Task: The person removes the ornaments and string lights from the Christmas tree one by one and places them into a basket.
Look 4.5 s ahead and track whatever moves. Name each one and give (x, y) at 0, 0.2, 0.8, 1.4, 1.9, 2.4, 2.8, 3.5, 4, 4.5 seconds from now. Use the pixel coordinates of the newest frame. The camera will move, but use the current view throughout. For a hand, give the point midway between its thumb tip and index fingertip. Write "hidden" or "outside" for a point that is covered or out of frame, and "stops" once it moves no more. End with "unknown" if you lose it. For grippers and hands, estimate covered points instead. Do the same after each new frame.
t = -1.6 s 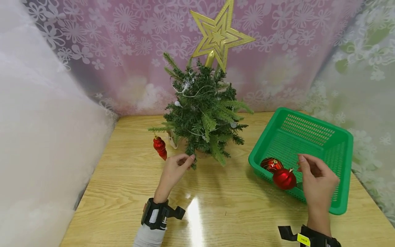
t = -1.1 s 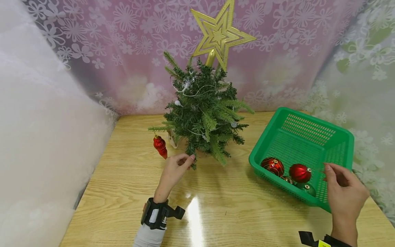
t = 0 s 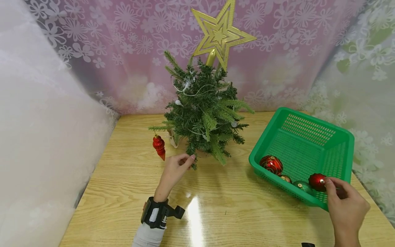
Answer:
red ribbed ball ornament: (318, 182) (317, 182) (309, 185) (307, 186) (306, 189) stops
left hand: (198, 160) (198, 160) (197, 160) (197, 159) (198, 157) (154, 130) (156, 133) (167, 151) (184, 161) (202, 169)
right hand: (330, 177) (329, 178) (321, 182) (319, 183) (318, 181) (319, 181) (319, 181) (300, 179) (245, 184) (219, 175)

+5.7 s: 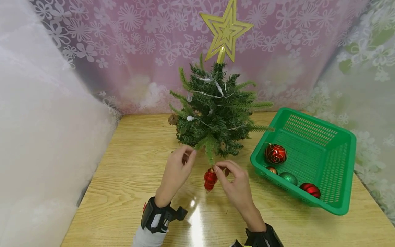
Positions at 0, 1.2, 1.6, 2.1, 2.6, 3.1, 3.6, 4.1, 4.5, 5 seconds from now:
red pointed finial ornament: (210, 179) (211, 170) (206, 173) (206, 167) (203, 177) (205, 174) (209, 165) (206, 164) (209, 167) (219, 170)
left hand: (200, 153) (200, 145) (200, 146) (200, 147) (200, 149) stops
right hand: (217, 167) (219, 157) (213, 164) (213, 160) (207, 161) (207, 156) (214, 148) (223, 149) (226, 150) (228, 152)

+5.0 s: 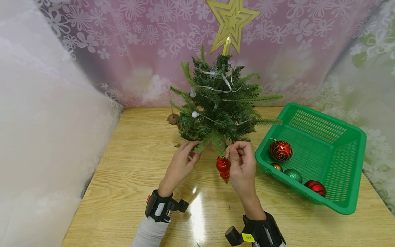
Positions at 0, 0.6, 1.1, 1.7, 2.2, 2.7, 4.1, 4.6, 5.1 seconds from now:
red pointed finial ornament: (223, 167) (214, 167) (208, 165) (210, 161) (218, 164) (215, 168) (214, 159) (246, 164) (238, 155)
left hand: (203, 147) (206, 150) (205, 152) (203, 152) (206, 153) (209, 156) (217, 158) (218, 153) (223, 148)
right hand: (233, 149) (227, 152) (216, 152) (208, 162) (223, 156) (212, 155) (224, 149) (251, 146) (258, 137)

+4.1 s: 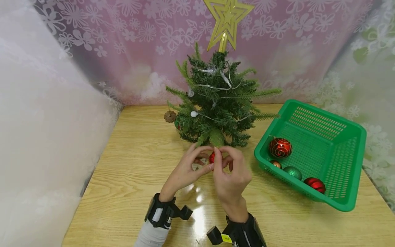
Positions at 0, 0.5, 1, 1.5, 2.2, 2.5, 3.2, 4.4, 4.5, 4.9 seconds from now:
red pointed finial ornament: (212, 158) (243, 165) (235, 154) (238, 161) (243, 182) (260, 160) (312, 149) (311, 156) (310, 155) (317, 145)
left hand: (217, 157) (217, 151) (223, 146) (225, 149) (222, 149) (220, 148) (219, 150) stops
right hand: (223, 148) (250, 144) (258, 135) (249, 136) (264, 151) (278, 141) (345, 124) (325, 147) (325, 147) (307, 150)

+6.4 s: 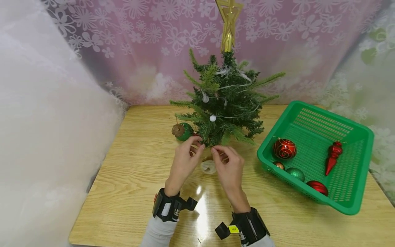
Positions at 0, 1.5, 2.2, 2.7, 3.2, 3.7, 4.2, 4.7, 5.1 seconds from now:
flat white snowman ornament: (209, 165) (248, 170) (298, 152) (306, 168) (315, 165) (312, 168) stops
left hand: (207, 143) (206, 148) (207, 149) (208, 151) (205, 150) (171, 101) (178, 110) (186, 125) (194, 134)
right hand: (215, 149) (262, 151) (325, 143) (322, 154) (298, 157) (291, 161) (253, 166) (224, 152) (225, 127)

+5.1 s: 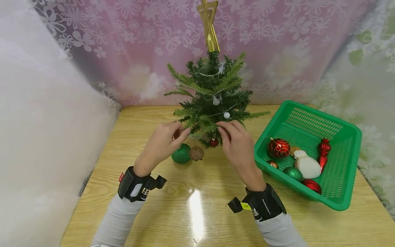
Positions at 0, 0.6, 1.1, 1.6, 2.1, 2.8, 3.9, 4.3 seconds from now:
small dark red ball ornament: (214, 142) (212, 141) (212, 141) (209, 139) (209, 139) (211, 138) (224, 151) (255, 161)
right hand: (220, 127) (220, 127) (216, 123) (222, 123) (218, 121) (224, 118) (234, 142) (269, 149)

